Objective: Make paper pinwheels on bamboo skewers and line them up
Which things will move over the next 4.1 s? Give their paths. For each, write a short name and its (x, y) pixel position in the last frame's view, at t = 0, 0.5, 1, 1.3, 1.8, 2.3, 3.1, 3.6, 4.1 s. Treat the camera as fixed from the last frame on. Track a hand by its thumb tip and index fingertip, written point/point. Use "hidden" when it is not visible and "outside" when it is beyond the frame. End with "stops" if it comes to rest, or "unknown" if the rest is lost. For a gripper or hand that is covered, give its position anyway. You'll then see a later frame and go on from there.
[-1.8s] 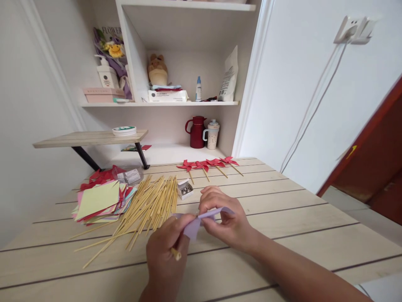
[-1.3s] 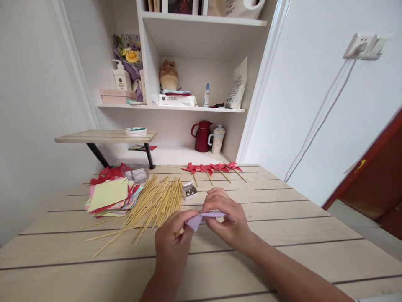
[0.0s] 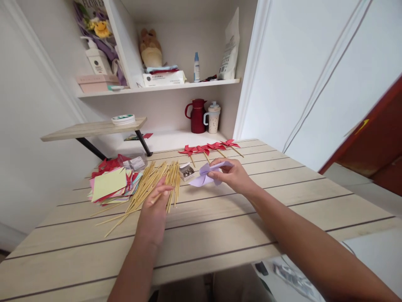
purple paper pinwheel: (206, 174) (206, 175) (204, 181) (203, 182) (201, 186) (203, 184) (205, 193) stops
bamboo skewer: (168, 201) (152, 218) (148, 223) (142, 220) (144, 209) (159, 202) (190, 187) stops
left hand: (169, 191)/(171, 192) (139, 220)/(161, 204) (154, 215)/(141, 219) (144, 218)/(141, 221) (138, 213)/(138, 217) (172, 177)/(173, 180) (184, 194)/(187, 188) (185, 195)/(186, 190) (186, 196)/(188, 191)
right hand: (209, 175)/(209, 171) (209, 176)/(209, 173) (206, 181)/(206, 178) (205, 181)/(206, 179) (205, 183)/(205, 181) (207, 182)/(208, 179) (209, 187)/(206, 186) (212, 184)/(207, 185) (213, 182)/(208, 185)

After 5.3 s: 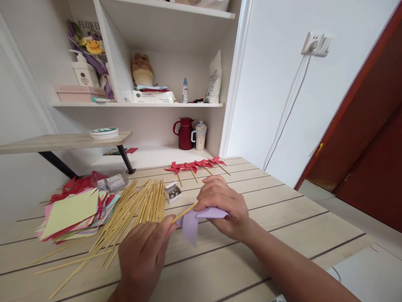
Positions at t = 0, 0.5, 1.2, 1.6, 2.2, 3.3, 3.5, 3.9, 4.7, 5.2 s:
purple paper pinwheel: (195, 218) (193, 216) (195, 216) (195, 215) (194, 216) (192, 227) (192, 227) (192, 225) stops
bamboo skewer: (178, 217) (177, 216) (177, 216) (178, 216) (176, 220) (173, 218) (169, 211) (178, 218) stops
left hand: (172, 228)/(174, 220) (170, 227)/(173, 219) (170, 228)/(174, 218) (170, 228)/(173, 218) (171, 226)/(174, 220) (165, 229)/(168, 220) (162, 224)/(166, 216) (169, 230)/(177, 223) (166, 230)/(172, 220) (166, 230)/(172, 219)
right hand: (202, 208)/(196, 212) (201, 209)/(196, 212) (201, 207)/(197, 211) (202, 206)/(197, 211) (196, 212)/(195, 214) (209, 220)/(196, 219) (205, 217)/(196, 219) (205, 211)/(197, 217) stops

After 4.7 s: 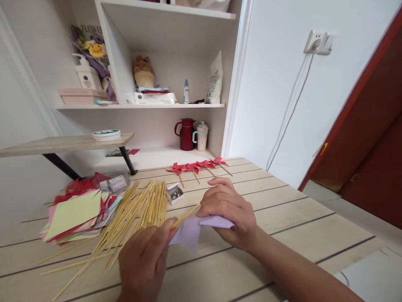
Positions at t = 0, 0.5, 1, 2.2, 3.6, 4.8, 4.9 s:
bamboo skewer: (180, 221) (181, 222) (180, 223) (179, 224) (179, 226) (175, 232) (176, 233)
left hand: (169, 232)/(174, 221) (168, 232)/(175, 220) (169, 233)/(174, 221) (166, 232)/(170, 221) (167, 238)/(169, 230) (163, 238)/(165, 228) (162, 239)/(166, 229)
right hand: (206, 215)/(199, 219) (206, 213)/(201, 218) (206, 213)/(201, 217) (204, 213)/(199, 220) (199, 216)/(199, 219) (199, 222)/(193, 214) (200, 220)/(194, 215)

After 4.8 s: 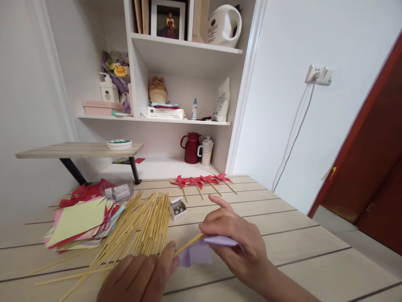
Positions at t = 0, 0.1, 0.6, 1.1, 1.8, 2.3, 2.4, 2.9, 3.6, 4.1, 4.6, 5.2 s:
purple paper pinwheel: (202, 247) (203, 250) (206, 250) (207, 255) (200, 248) (190, 236) (187, 234) (188, 232) (195, 223) (197, 208) (190, 217) (186, 228)
bamboo skewer: (181, 250) (181, 251) (184, 251) (186, 254) (183, 249) (152, 214) (148, 209) (155, 219) (167, 199) (166, 219) (165, 230) (165, 236)
right hand: (206, 242)/(201, 232) (207, 240)/(202, 234) (209, 236)/(205, 238) (209, 240)/(204, 239) (209, 243)/(205, 231) (194, 234)/(196, 229) (192, 228)/(195, 228) (195, 224)/(193, 228) (201, 219)/(197, 221) (202, 207)/(202, 207) (196, 215)/(195, 213) (192, 226)/(191, 226)

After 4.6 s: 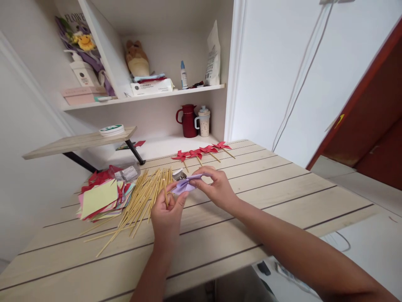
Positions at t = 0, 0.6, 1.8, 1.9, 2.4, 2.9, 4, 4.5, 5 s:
purple paper pinwheel: (185, 184) (183, 192) (187, 204) (186, 204) (194, 187) (192, 205) stops
bamboo skewer: (166, 196) (167, 200) (179, 218) (176, 211) (161, 187) (185, 196) (188, 197) stops
left hand: (186, 190)/(176, 182) (183, 194)/(180, 191) (176, 210)/(184, 199) (179, 206)/(183, 197) (164, 192)/(169, 187) (180, 205)/(186, 192) (178, 210)/(187, 196) stops
right hand: (190, 181)/(189, 180) (187, 190)/(187, 190) (190, 198)/(183, 200) (190, 195)/(183, 199) (198, 182)/(195, 183) (200, 197)/(193, 200) stops

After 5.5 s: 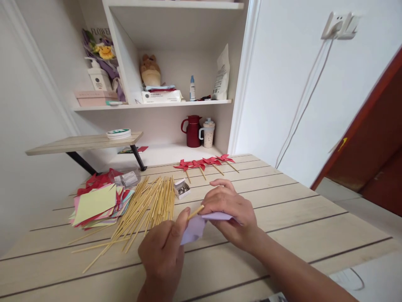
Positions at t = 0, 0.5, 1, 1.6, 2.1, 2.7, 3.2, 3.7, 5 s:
purple paper pinwheel: (201, 223) (202, 224) (206, 230) (206, 230) (204, 230) (203, 220) (203, 193) (202, 194) (169, 183)
bamboo skewer: (193, 215) (195, 216) (197, 221) (198, 226) (196, 226) (195, 218) (188, 206) (193, 209) (175, 214)
left hand: (173, 227)/(188, 209) (181, 229)/(191, 214) (184, 233)/(191, 218) (183, 234)/(189, 220) (182, 233)/(188, 220) (183, 225)/(190, 214) (183, 212)/(188, 204) (190, 212)/(191, 213) (177, 206)/(175, 208)
right hand: (208, 211)/(203, 217) (205, 215)/(205, 217) (212, 217)/(208, 223) (209, 218)/(220, 220) (208, 219)/(208, 217) (205, 211)/(205, 213) (203, 195)/(206, 193) (204, 194)/(205, 188) (178, 227)/(179, 220)

